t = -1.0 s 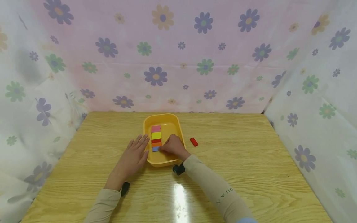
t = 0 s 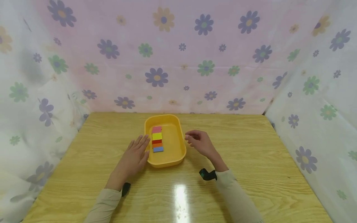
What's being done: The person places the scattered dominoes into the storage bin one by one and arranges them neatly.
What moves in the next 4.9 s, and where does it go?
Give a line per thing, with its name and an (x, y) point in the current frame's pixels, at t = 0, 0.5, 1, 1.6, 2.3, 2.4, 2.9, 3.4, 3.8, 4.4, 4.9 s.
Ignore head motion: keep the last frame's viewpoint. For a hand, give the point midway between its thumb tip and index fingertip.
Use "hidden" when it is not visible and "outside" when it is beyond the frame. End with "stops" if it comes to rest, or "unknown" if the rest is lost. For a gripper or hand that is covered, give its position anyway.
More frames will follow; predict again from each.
red domino: (195, 143) (195, 143) (195, 143) (196, 141) (197, 138) (197, 139) (197, 142) (191, 145) (183, 147) (174, 144) (160, 141)
right hand: (182, 136) (195, 146) (192, 146) (194, 144) (195, 140) (195, 141) (195, 144) (190, 146) (181, 148) (172, 145) (159, 141)

